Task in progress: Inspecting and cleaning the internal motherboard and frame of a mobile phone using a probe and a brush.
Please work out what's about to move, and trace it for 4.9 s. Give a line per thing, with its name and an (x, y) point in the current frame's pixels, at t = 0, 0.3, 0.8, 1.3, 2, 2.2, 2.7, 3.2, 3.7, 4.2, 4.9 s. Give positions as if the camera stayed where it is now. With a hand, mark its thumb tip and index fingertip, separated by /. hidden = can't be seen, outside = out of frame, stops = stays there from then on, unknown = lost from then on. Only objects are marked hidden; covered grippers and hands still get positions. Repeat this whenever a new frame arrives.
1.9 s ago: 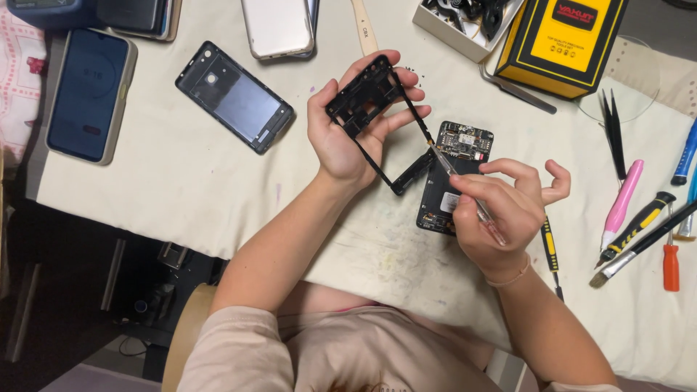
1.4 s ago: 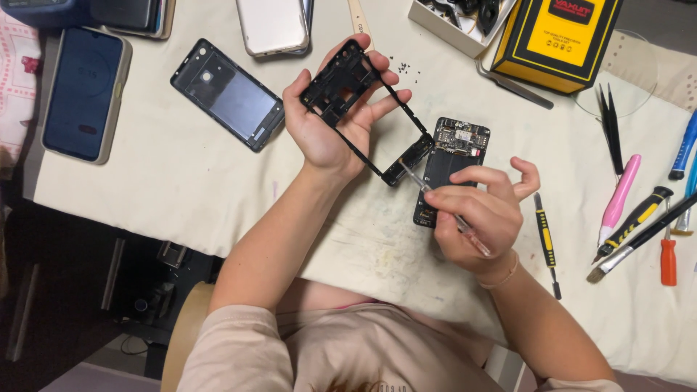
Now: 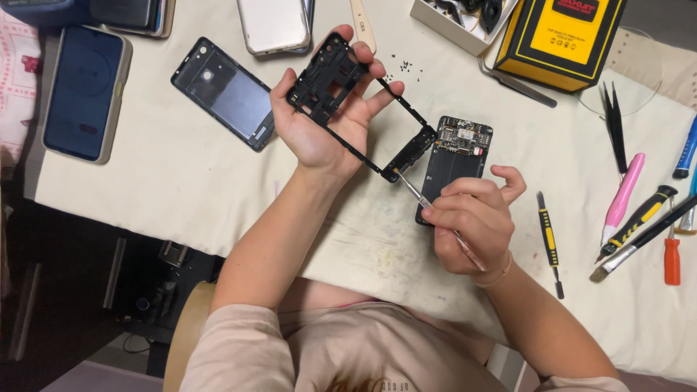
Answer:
black plastic phone midframe: (363, 107) (365, 108) (390, 130) (410, 148) (388, 130) (434, 110) (375, 78) (379, 68) (375, 74) (377, 73) (367, 70)
small brush with clear pinkish handle: (439, 221) (436, 225) (433, 229) (433, 215) (433, 196) (517, 158) (485, 166) (439, 188) (447, 181) (441, 188) (424, 202)
left hand: (293, 72)/(345, 34) (300, 72)/(353, 35) (345, 79)/(406, 62) (381, 95)/(443, 91) (303, 79)/(389, 66) (341, 92)/(424, 73) (361, 95)/(431, 69) (328, 82)/(436, 70) (329, 93)/(436, 73) (332, 99)/(436, 74) (323, 92)/(427, 69)
right hand: (451, 214)/(429, 223) (446, 215)/(428, 229) (447, 225)/(425, 232) (456, 216)/(430, 220) (403, 219)/(428, 205) (474, 178)/(499, 179) (477, 175)/(483, 148) (436, 194)/(426, 170) (438, 190)/(438, 183) (433, 197)/(429, 192) (422, 200)/(421, 197)

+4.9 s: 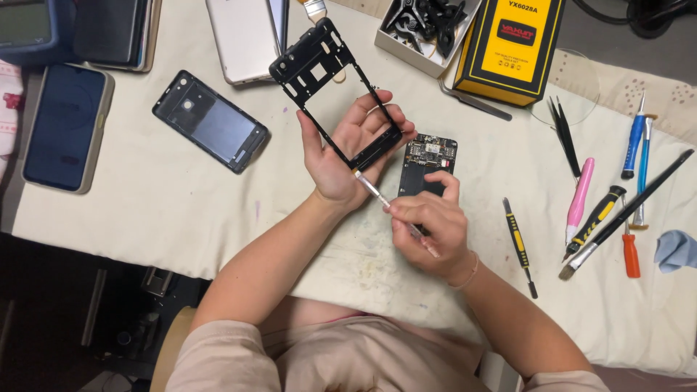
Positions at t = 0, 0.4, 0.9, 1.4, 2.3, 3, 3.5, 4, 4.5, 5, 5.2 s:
black plastic phone midframe: (337, 96) (333, 95) (345, 95) (376, 104) (385, 110) (408, 126) (415, 132) (421, 138) (425, 141) (426, 164) (419, 169)
small brush with clear pinkish handle: (396, 213) (411, 203) (435, 191) (450, 196) (442, 192) (461, 179) (469, 174) (482, 184) (500, 172) (457, 163) (457, 174)
left hand: (296, 117)/(390, 93) (291, 110)/(384, 88) (302, 105)/(397, 96) (333, 99)/(416, 118) (345, 104)/(423, 128) (368, 115)/(434, 151) (376, 119)/(436, 158) (385, 124)/(437, 163) (395, 129)/(442, 170) (416, 173)/(451, 141) (400, 181)/(434, 130)
right hand: (395, 212)/(394, 209) (404, 207)/(402, 204) (430, 189)/(428, 189) (446, 190)/(443, 193) (439, 190)/(436, 191) (460, 182)/(457, 180) (465, 180)/(463, 177) (476, 188)/(476, 188) (501, 179)/(501, 176) (459, 183)/(454, 160) (452, 188)/(445, 163)

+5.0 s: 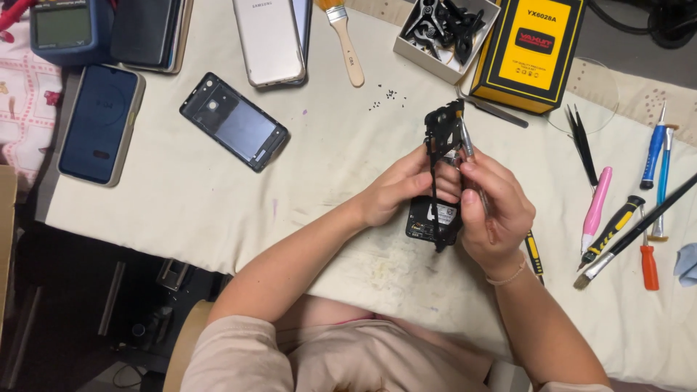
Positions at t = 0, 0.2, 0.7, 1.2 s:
black plastic phone midframe: (442, 169) (436, 173) (417, 185) (408, 182)
small brush with clear pinkish handle: (474, 169) (474, 179) (451, 197) (441, 201)
left hand: (432, 177)/(467, 147) (417, 185)/(451, 136) (377, 133)/(445, 125) (371, 148)/(434, 125)
right hand: (475, 188)/(471, 165) (468, 193)/(462, 168) (451, 209)/(447, 184) (437, 211)/(436, 210)

